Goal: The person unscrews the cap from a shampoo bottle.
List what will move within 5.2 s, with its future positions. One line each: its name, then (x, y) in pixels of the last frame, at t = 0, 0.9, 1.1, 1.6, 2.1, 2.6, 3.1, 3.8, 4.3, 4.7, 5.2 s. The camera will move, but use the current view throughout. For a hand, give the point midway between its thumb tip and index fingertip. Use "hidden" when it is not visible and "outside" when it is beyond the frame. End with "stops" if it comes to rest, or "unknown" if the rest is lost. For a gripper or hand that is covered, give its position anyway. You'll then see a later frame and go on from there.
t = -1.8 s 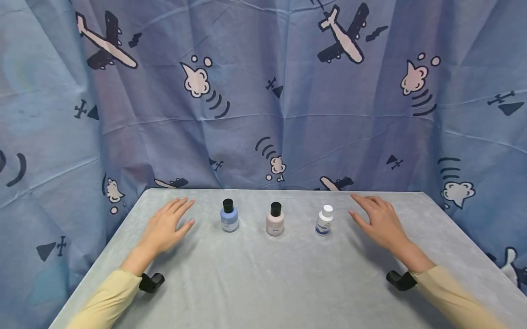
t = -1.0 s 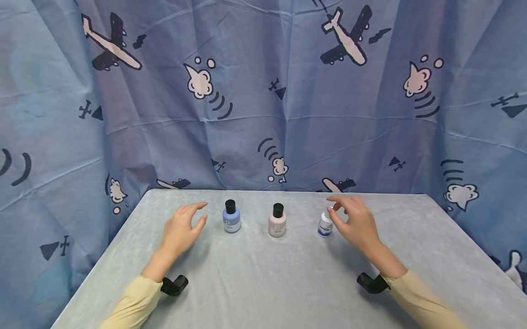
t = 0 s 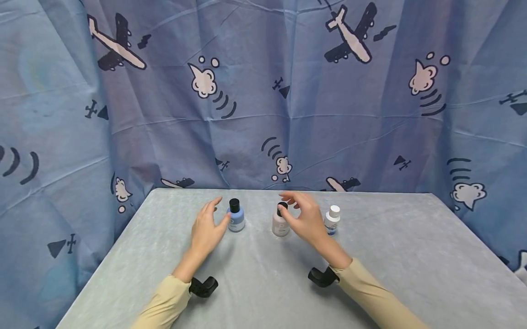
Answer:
left hand: (236, 205) (240, 207) (242, 208) (245, 211) (246, 213) (247, 211) (246, 213) (247, 215) stops
right hand: (288, 200) (247, 199) (244, 198) (241, 201) (241, 202) (243, 199) (242, 204) stops

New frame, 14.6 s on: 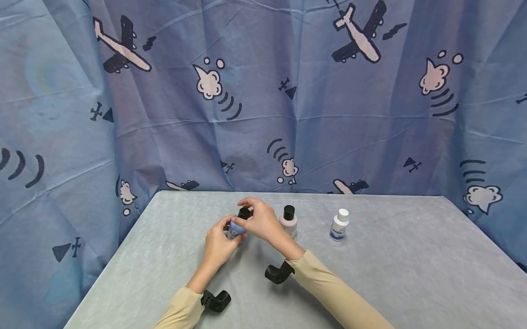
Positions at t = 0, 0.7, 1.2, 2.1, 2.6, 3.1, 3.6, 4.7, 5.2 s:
black cap of blue bottle: (245, 214) (244, 212) (245, 210) (247, 213) (249, 220) (251, 226) (252, 229) stops
left hand: (250, 224) (250, 223) (248, 222) (241, 219) (241, 218) (240, 218) (238, 216) (255, 213) (275, 218)
right hand: (244, 211) (248, 213) (250, 210) (253, 213) (255, 221) (258, 226) (258, 229) (270, 218) (288, 217)

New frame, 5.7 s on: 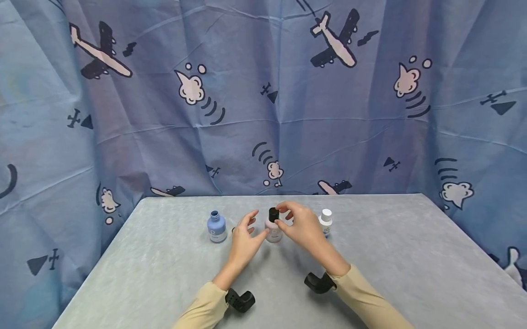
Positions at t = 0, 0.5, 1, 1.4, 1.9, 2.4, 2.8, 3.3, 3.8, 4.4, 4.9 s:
left hand: (272, 218) (282, 218) (284, 222) (284, 222) (284, 221) (284, 221) (284, 222) stops

